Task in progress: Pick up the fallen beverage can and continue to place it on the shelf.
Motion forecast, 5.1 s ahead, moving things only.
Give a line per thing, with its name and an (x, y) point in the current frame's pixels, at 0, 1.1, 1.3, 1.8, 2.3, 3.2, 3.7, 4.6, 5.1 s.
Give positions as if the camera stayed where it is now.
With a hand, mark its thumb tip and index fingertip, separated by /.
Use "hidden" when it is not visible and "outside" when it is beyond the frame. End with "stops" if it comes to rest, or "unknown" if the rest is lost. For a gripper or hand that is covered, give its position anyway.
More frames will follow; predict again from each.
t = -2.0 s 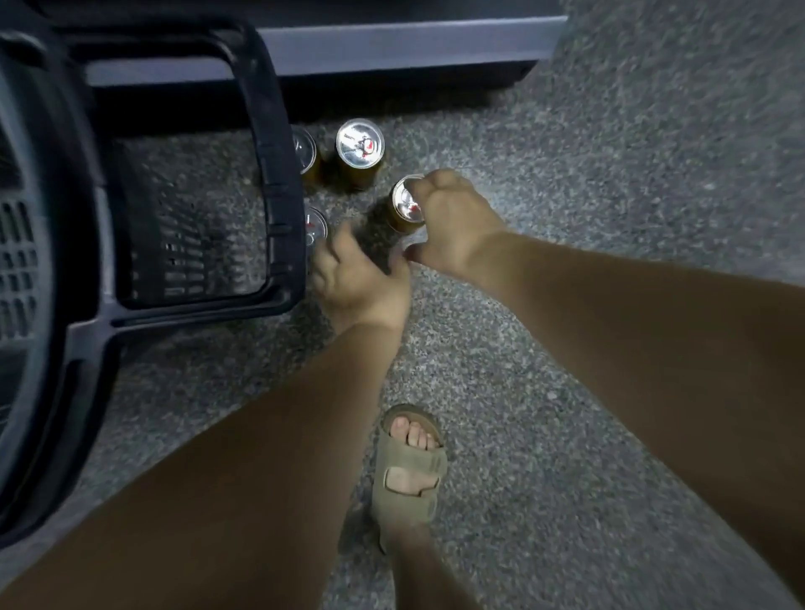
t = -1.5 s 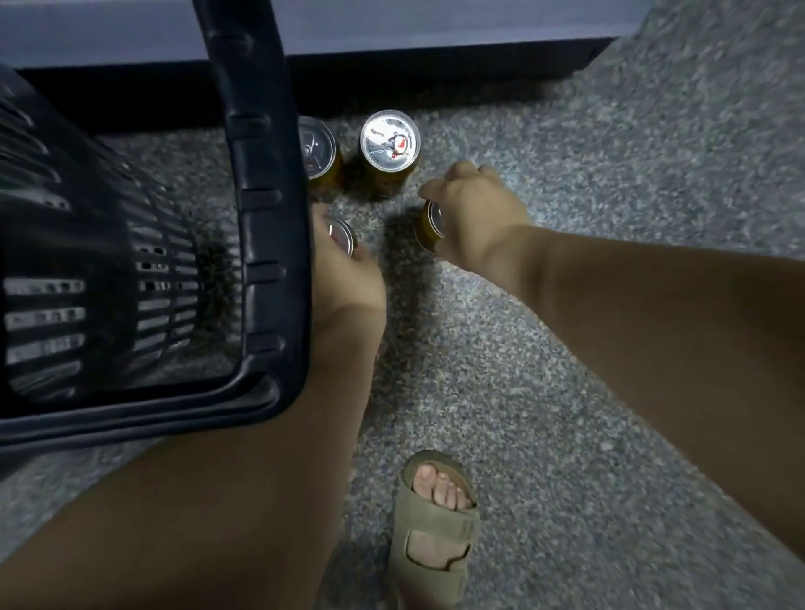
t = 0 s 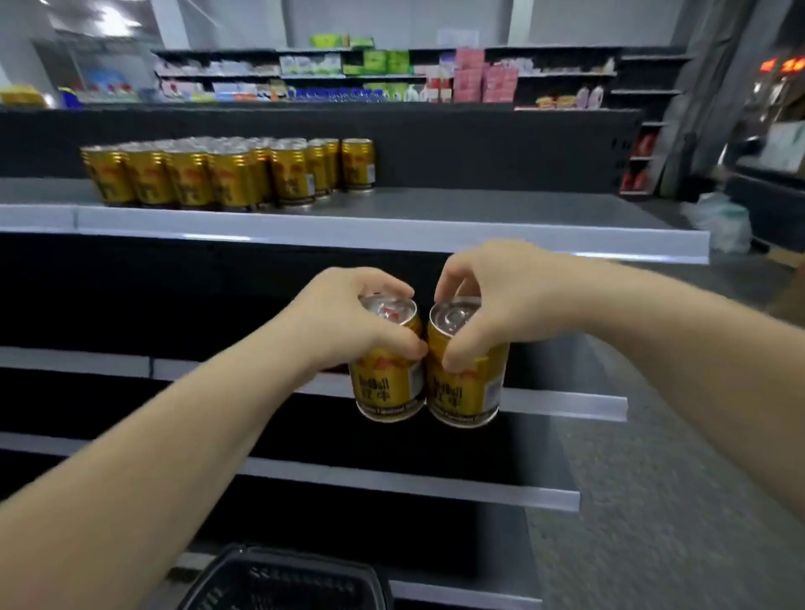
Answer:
gold Red Bull can: (387, 360) (267, 168) (272, 179) (277, 188) (276, 187) hidden hidden hidden hidden
gold Red Bull can: (467, 363) (322, 170) (331, 174) (345, 171) (345, 169) hidden hidden hidden hidden
left hand: (425, 349)/(423, 294) (296, 160)/(297, 136) (302, 172)/(302, 152) (300, 179)/(298, 141) (300, 177)/(300, 144) (348, 274)/(360, 245) (451, 581)/(456, 563) outside outside
right hand: (434, 363)/(428, 304) (302, 158)/(306, 140) (310, 164)/(314, 149) (335, 161)/(327, 141) (335, 162)/(322, 141) (350, 303)/(349, 282) (459, 594)/(457, 580) outside outside

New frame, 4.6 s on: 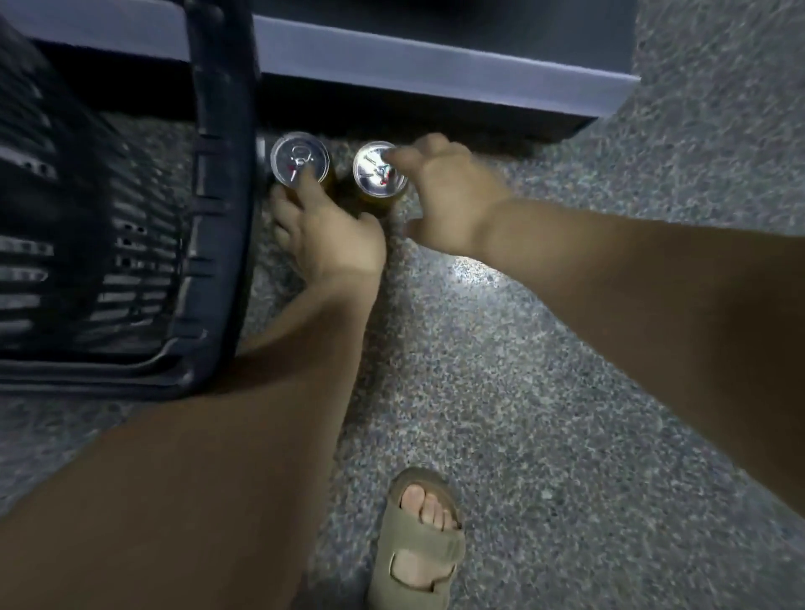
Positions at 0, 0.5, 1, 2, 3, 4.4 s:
gold Red Bull can: (301, 167) (314, 178) hidden hidden hidden hidden
left hand: (357, 217)/(305, 163) (345, 187)/(310, 156) unknown
right hand: (416, 219)/(386, 148) (381, 204)/(357, 150) unknown

